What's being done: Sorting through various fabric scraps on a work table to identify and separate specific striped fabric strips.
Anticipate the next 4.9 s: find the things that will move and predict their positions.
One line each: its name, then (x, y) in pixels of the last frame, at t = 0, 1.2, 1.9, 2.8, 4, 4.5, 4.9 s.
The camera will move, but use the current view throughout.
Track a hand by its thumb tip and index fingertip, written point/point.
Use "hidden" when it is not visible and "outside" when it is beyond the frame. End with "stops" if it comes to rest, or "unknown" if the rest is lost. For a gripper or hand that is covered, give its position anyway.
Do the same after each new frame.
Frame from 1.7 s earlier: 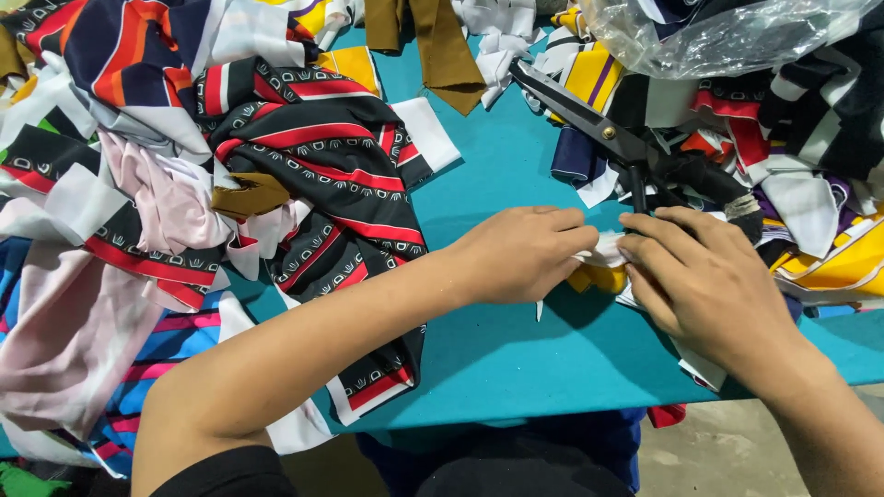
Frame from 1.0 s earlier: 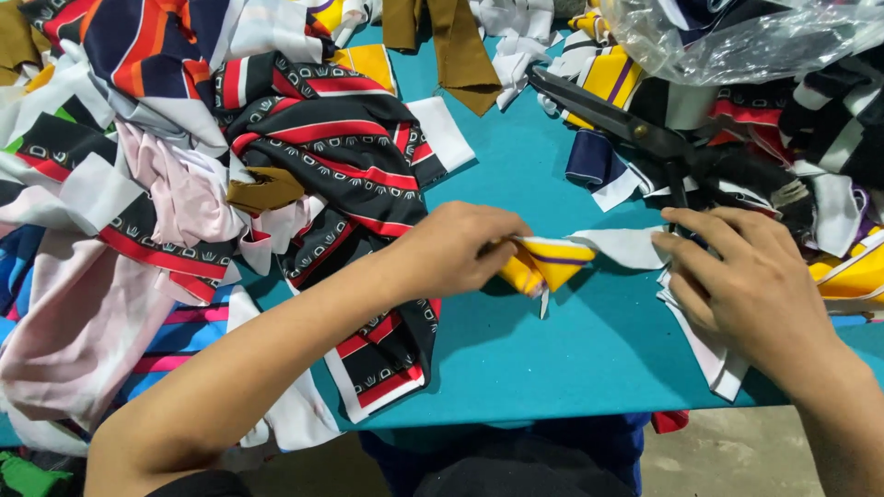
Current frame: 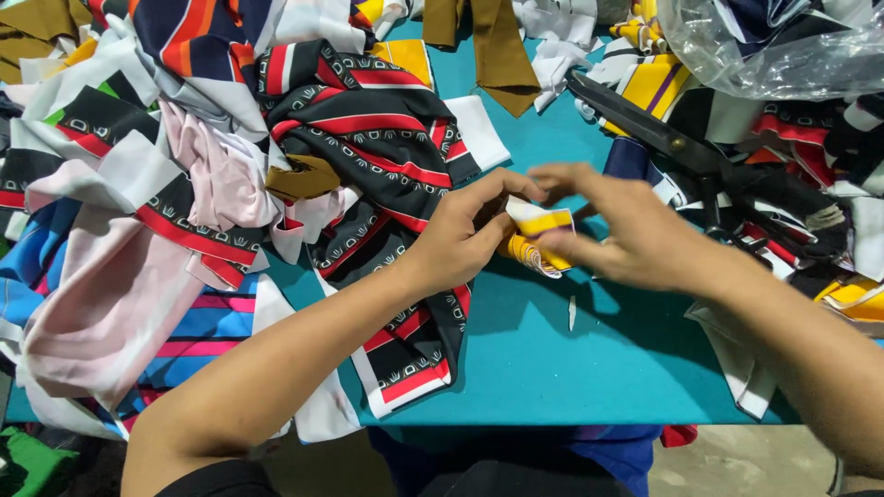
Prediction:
yellow fabric strip with purple stripe: (539, 235) (560, 269) (540, 263) (567, 253) (568, 253) (561, 245) (555, 238)
left hand: (515, 216)/(538, 199) (541, 231)/(550, 202) (577, 306)/(627, 281) (556, 279)/(570, 234) (561, 273)/(568, 238) (556, 240)/(555, 234) (549, 239)/(545, 225)
right hand: (541, 248)/(528, 177) (549, 242)/(543, 186) (515, 275)/(504, 209) (634, 246)/(649, 159) (629, 224)/(656, 249) (594, 252)/(591, 263) (591, 253)/(579, 195)

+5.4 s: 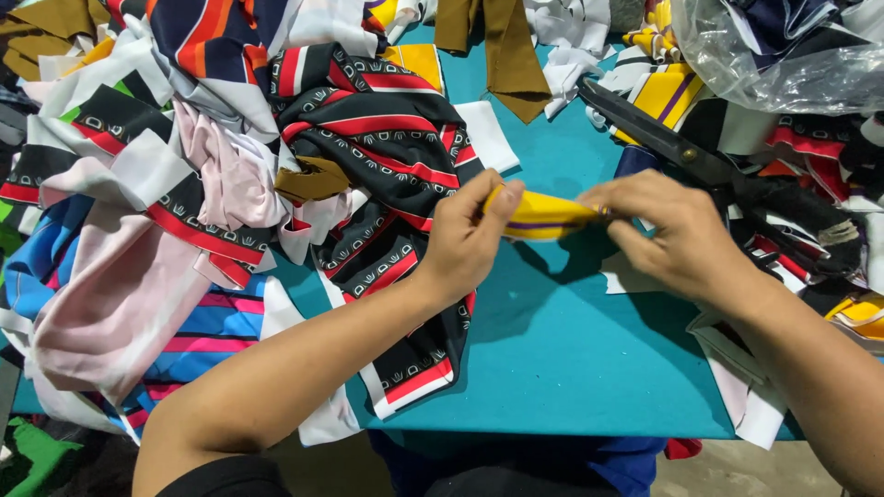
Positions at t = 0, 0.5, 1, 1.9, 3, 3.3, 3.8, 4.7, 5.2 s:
yellow fabric strip with purple stripe: (544, 217) (567, 243) (568, 211) (611, 239) (545, 221) (547, 194) (548, 234) (519, 204) (574, 268)
left hand: (513, 197)/(515, 217) (538, 219)/(543, 228) (418, 106)/(427, 100) (545, 267)/(558, 250) (478, 173)/(500, 133) (469, 169)/(489, 106) (522, 197)/(528, 177) (428, 112)/(419, 52) (526, 270)/(554, 204)
right hand: (613, 218)/(584, 201) (564, 284)/(557, 204) (617, 239)/(588, 229) (638, 274)/(592, 269) (613, 284)/(578, 253) (624, 241)/(592, 233) (582, 271)/(554, 202) (611, 272)/(585, 240) (590, 270)/(572, 279)

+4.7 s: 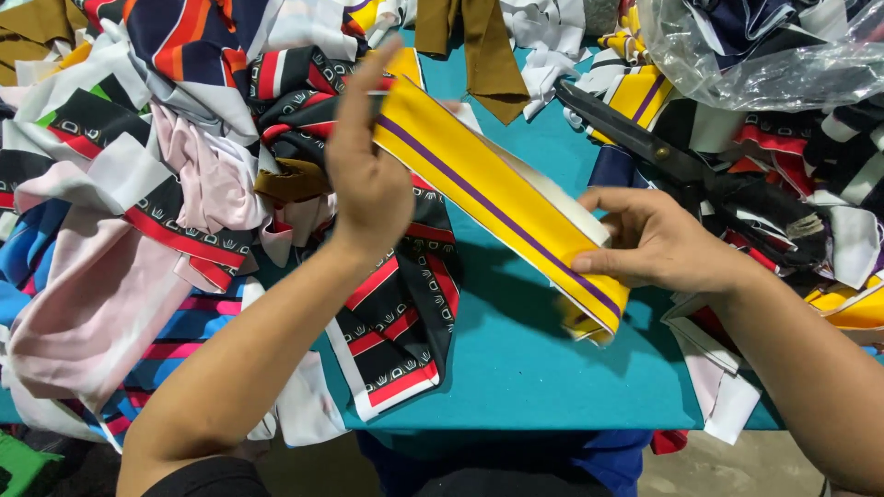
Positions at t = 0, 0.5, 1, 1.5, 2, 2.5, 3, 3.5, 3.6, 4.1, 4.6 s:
yellow fabric strip with purple stripe: (497, 200) (554, 263) (517, 251) (546, 273) (539, 279) (504, 264) (548, 266) (527, 266) (522, 270) (522, 249) (512, 267)
left hand: (407, 111)/(396, 51) (507, 266)/(533, 200) (452, 211)/(464, 218) (497, 255)/(507, 232) (517, 260)/(513, 238) (441, 251)/(423, 256) (510, 274)/(527, 243) (493, 251)/(510, 256) (490, 263)/(506, 261) (513, 252)/(508, 241) (499, 252)/(507, 242)
right hand: (588, 266)/(564, 236) (569, 265)/(553, 274) (566, 269)/(551, 270) (568, 275)/(547, 280) (553, 278)/(539, 281) (566, 276)/(548, 266) (589, 268)/(583, 236) (587, 227)/(629, 239) (618, 253)/(659, 239) (646, 207)/(604, 166) (528, 270)/(526, 229)

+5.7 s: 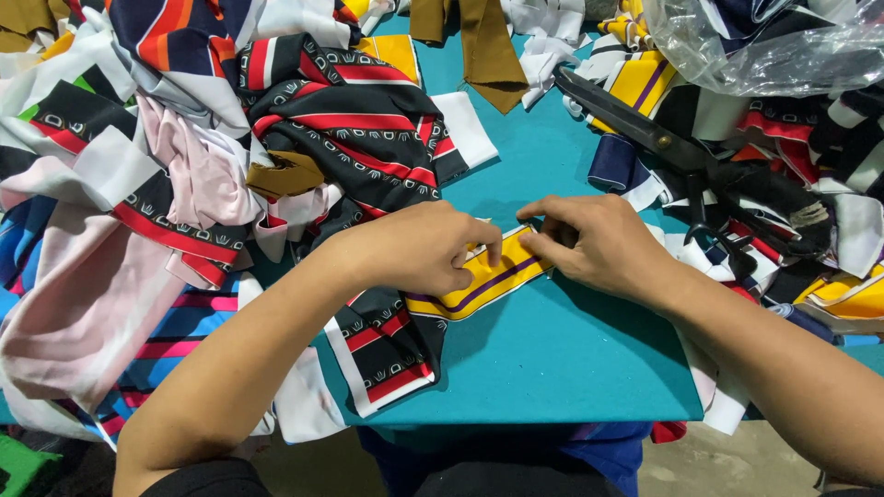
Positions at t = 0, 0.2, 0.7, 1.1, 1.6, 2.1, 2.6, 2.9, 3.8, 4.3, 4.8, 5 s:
yellow fabric strip with purple stripe: (486, 276) (487, 277) (511, 242) (556, 200) (548, 209) (556, 223) (557, 223) (570, 233) (494, 239) (542, 241) (533, 232) (530, 232)
left hand: (472, 281)/(496, 261) (472, 278)/(486, 269) (496, 240)/(510, 215) (482, 225)/(516, 196) (353, 231)/(352, 227) (356, 225)/(354, 218) (368, 221)/(353, 183) (366, 227)/(358, 194) (638, 246)/(624, 217) (538, 232)/(533, 218) (500, 209)/(515, 192) (493, 202)/(504, 206)
right hand: (530, 230)/(522, 212) (522, 233)/(515, 222) (598, 213)/(589, 188) (694, 133)/(679, 126) (745, 173)/(740, 159) (743, 206)/(747, 175) (746, 202)/(750, 170) (742, 205)/(746, 169) (636, 222)/(633, 188) (580, 231)/(543, 192) (621, 198)/(655, 198) (606, 183)/(636, 219)

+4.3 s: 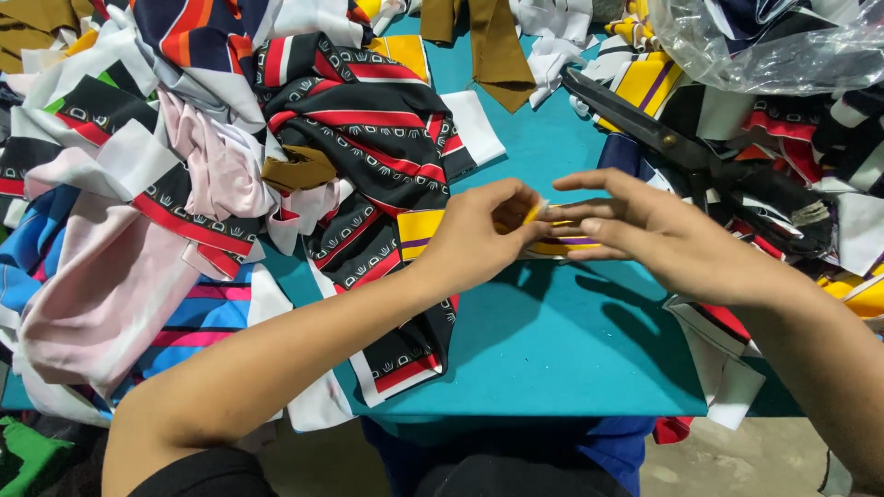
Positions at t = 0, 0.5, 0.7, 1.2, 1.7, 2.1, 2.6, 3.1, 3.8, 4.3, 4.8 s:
yellow fabric strip with purple stripe: (550, 235) (542, 227) (539, 226) (548, 227) (545, 224) (528, 216) (548, 189) (544, 176) (547, 170) (653, 210) (632, 217)
left hand: (546, 227)/(541, 213) (509, 204)/(524, 187) (502, 197)/(513, 200) (528, 203)/(540, 192) (510, 189)/(519, 184) (502, 160)/(512, 143) (426, 76)/(433, 50) (401, 93)/(414, 79) (366, 89)/(387, 74) (460, 218)/(469, 201) (478, 234)/(480, 218)
right hand: (588, 225)/(551, 188) (628, 193)/(661, 193) (614, 178)/(643, 214) (566, 237)/(545, 216) (612, 232)/(600, 223) (580, 253)/(568, 242) (619, 257)/(582, 241) (631, 219)/(607, 212) (688, 225)/(677, 208) (811, 162)/(806, 159) (757, 165)/(770, 131)

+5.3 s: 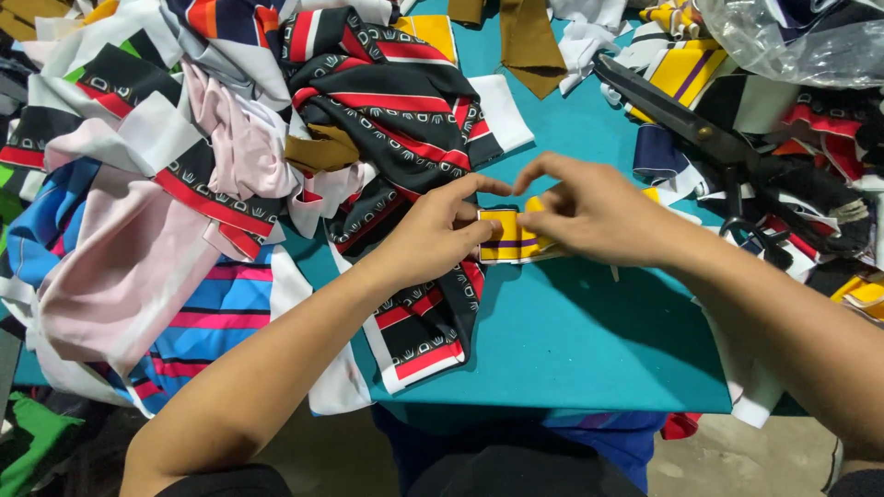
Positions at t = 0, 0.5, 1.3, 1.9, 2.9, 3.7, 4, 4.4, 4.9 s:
yellow fabric strip with purple stripe: (517, 235) (502, 237) (510, 235) (530, 231) (580, 209) (600, 213) (596, 215) (599, 213) (607, 206)
left hand: (493, 227)/(510, 194) (479, 221)/(496, 176) (482, 220)/(502, 182) (490, 216)/(505, 190) (507, 221)/(509, 214) (529, 250)/(529, 224) (526, 251)/(527, 241) (540, 269)/(537, 246) (546, 285)/(547, 264)
right hand: (527, 218)/(516, 195) (510, 232)/(490, 198) (527, 224)/(509, 192) (525, 253)/(526, 245) (657, 214)/(646, 195) (664, 178)/(658, 173) (656, 184)/(655, 177) (654, 179)/(653, 177) (667, 165)/(680, 161)

